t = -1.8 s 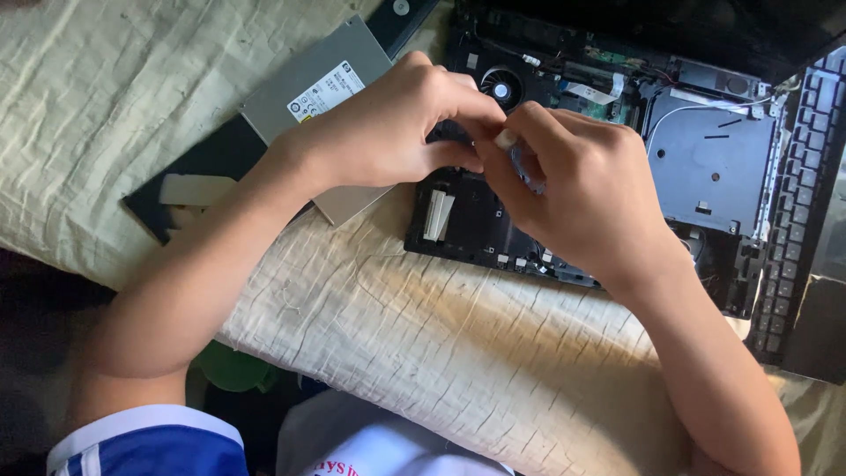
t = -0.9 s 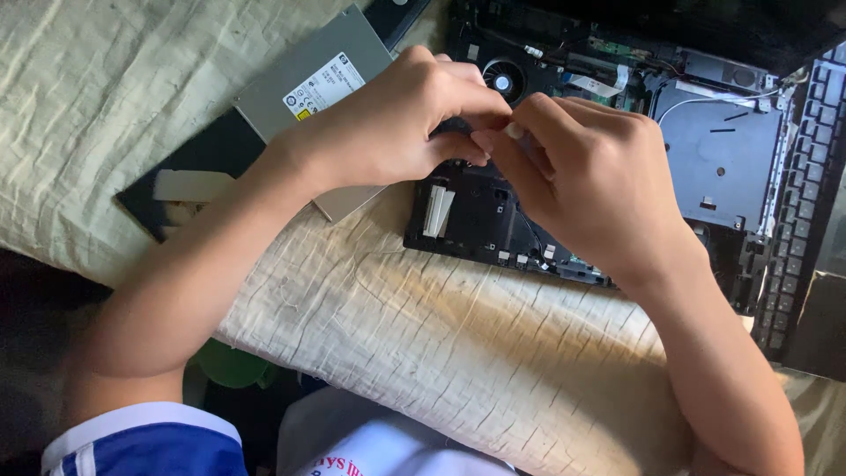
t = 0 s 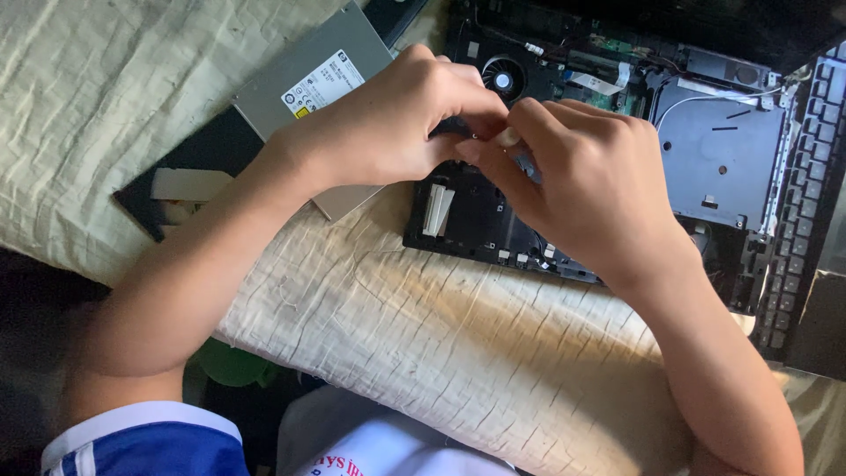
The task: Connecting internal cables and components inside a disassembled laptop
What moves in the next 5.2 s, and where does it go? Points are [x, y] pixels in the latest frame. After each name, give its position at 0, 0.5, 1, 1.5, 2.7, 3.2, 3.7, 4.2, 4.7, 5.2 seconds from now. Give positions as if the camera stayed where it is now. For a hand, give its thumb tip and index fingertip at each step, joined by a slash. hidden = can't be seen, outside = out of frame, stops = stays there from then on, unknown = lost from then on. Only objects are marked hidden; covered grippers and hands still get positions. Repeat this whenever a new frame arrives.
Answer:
left hand: [480, 162]/[507, 134] [478, 151]/[495, 142] [472, 162]/[498, 143] [468, 164]/[498, 141] [476, 182]/[490, 153] [463, 162]/[487, 152] [470, 165]/[489, 145] [479, 171]/[485, 143] [478, 176]/[498, 136] [490, 161]/[495, 141]
right hand: [495, 131]/[518, 145] [467, 119]/[534, 176] [481, 109]/[539, 177] [486, 114]/[521, 170] [502, 147]/[485, 121] [520, 157]/[482, 126] [478, 117]/[524, 154] [501, 125]/[521, 142] [515, 144]/[489, 118] [455, 117]/[540, 141]

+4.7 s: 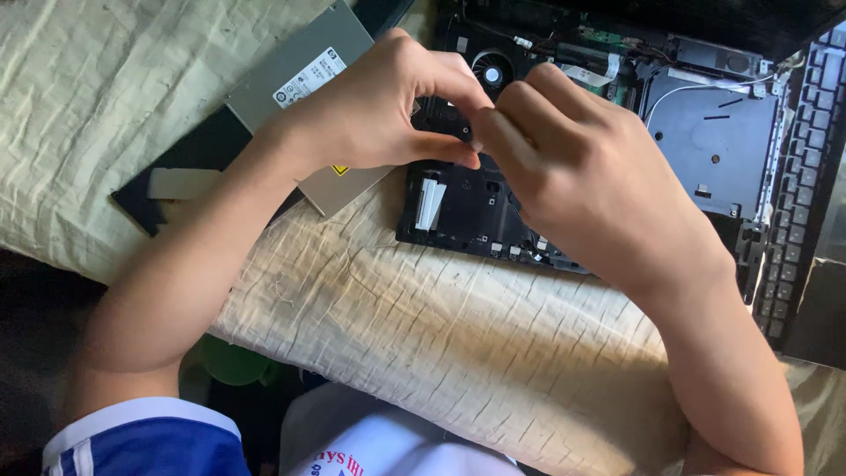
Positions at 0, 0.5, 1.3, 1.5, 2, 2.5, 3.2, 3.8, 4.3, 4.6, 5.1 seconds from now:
left hand: [474, 171]/[494, 130] [487, 155]/[490, 135] [474, 164]/[490, 141] [462, 159]/[485, 139] [480, 173]/[488, 135] [486, 171]/[486, 136] [476, 165]/[483, 126] [477, 166]/[473, 129] [467, 167]/[480, 133] [471, 140]/[474, 122] [467, 158]/[486, 134]
right hand: [510, 138]/[483, 112] [450, 111]/[535, 134] [519, 149]/[492, 123] [469, 159]/[488, 111] [495, 122]/[518, 130] [465, 121]/[534, 113] [517, 153]/[497, 122] [501, 127]/[494, 102] [465, 133]/[496, 99] [483, 111]/[522, 121] [494, 139]/[508, 126]

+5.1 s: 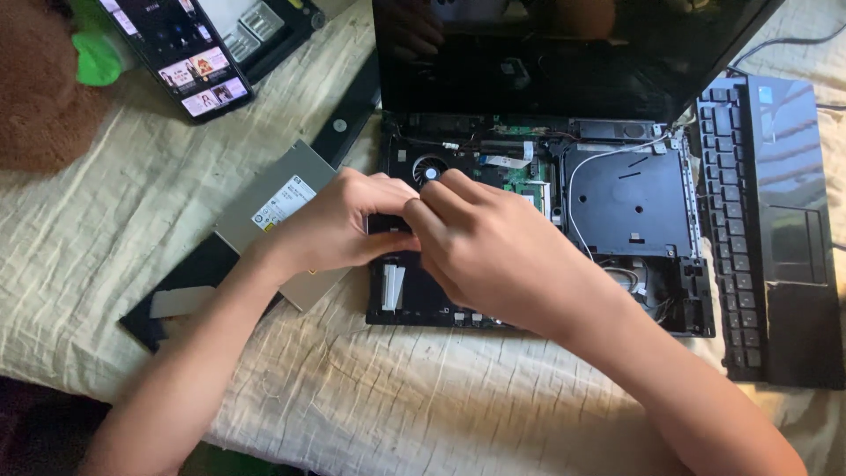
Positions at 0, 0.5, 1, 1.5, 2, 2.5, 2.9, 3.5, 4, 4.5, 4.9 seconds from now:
left hand: [412, 251]/[422, 231] [422, 246]/[421, 221] [424, 223]/[427, 201] [422, 226]/[427, 203] [421, 224]/[427, 202] [420, 216]/[429, 200] [427, 225]/[427, 203] [416, 222]/[427, 201] [418, 225]/[424, 200] [430, 231]/[423, 209] [419, 224]/[423, 205]
right hand: [420, 236]/[426, 226] [408, 224]/[424, 213] [445, 219]/[413, 192] [440, 217]/[408, 190] [441, 215]/[410, 188] [393, 195]/[443, 200] [416, 190]/[435, 196] [401, 198]/[434, 195] [442, 217]/[414, 210] [414, 190]/[435, 199] [398, 217]/[401, 173]

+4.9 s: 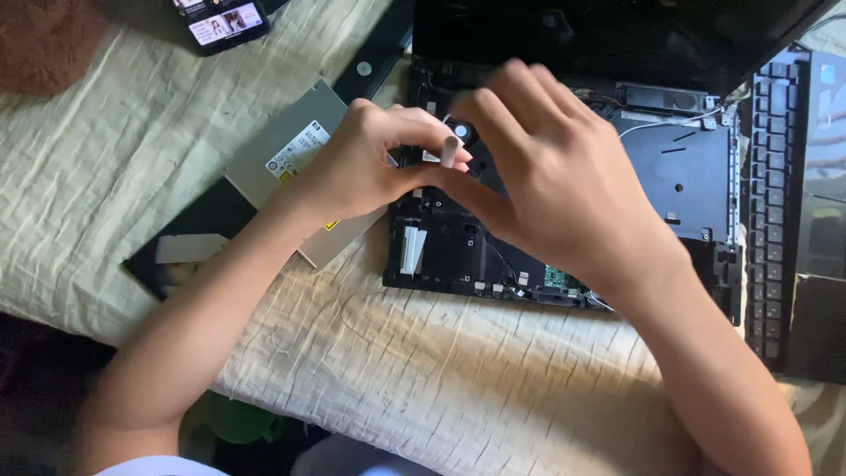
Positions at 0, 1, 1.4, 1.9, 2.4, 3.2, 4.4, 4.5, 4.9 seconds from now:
left hand: [450, 181]/[459, 160] [449, 188]/[465, 151] [455, 179]/[453, 155] [453, 184]/[455, 161] [448, 181]/[462, 155] [451, 184]/[460, 161] [489, 220]/[501, 203] stops
right hand: [434, 170]/[446, 117] [440, 133]/[473, 144] [431, 161]/[458, 102] [453, 170]/[443, 149] [425, 139]/[460, 147] [438, 141]/[466, 150] [508, 207]/[518, 207] [509, 206]/[516, 204] [492, 173]/[544, 202]

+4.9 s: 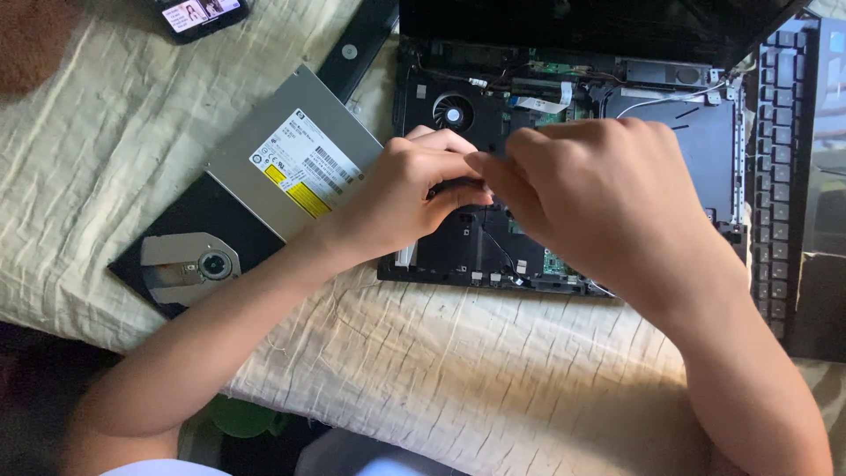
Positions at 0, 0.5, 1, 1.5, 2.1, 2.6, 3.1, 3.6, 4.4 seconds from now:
right hand: [484, 156]/[541, 186] [482, 168]/[529, 187] [505, 197]/[486, 184] [475, 161]/[530, 188] [499, 206]/[486, 185] [509, 168]/[522, 181] [483, 158]/[523, 167] [464, 177]/[525, 164] [526, 193]/[505, 184]

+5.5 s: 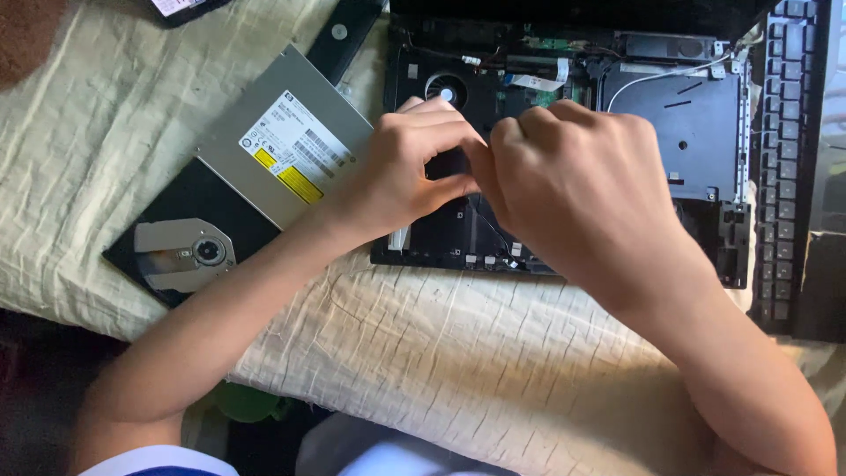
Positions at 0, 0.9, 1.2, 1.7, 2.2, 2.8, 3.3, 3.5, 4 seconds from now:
left hand: [497, 187]/[482, 167] [498, 191]/[487, 161] [491, 185]/[493, 173] [485, 193]/[492, 174] [475, 177]/[468, 175] [472, 175]/[477, 156] [462, 172]/[469, 174] [459, 172]/[470, 180] [468, 166]/[465, 180]
right hand: [475, 126]/[519, 168] [476, 120]/[554, 202] [485, 179]/[511, 156] [517, 157]/[507, 160] [496, 146]/[516, 125] [497, 155]/[509, 158] [505, 175]/[505, 160] [515, 177]/[507, 171] [503, 157]/[497, 151]

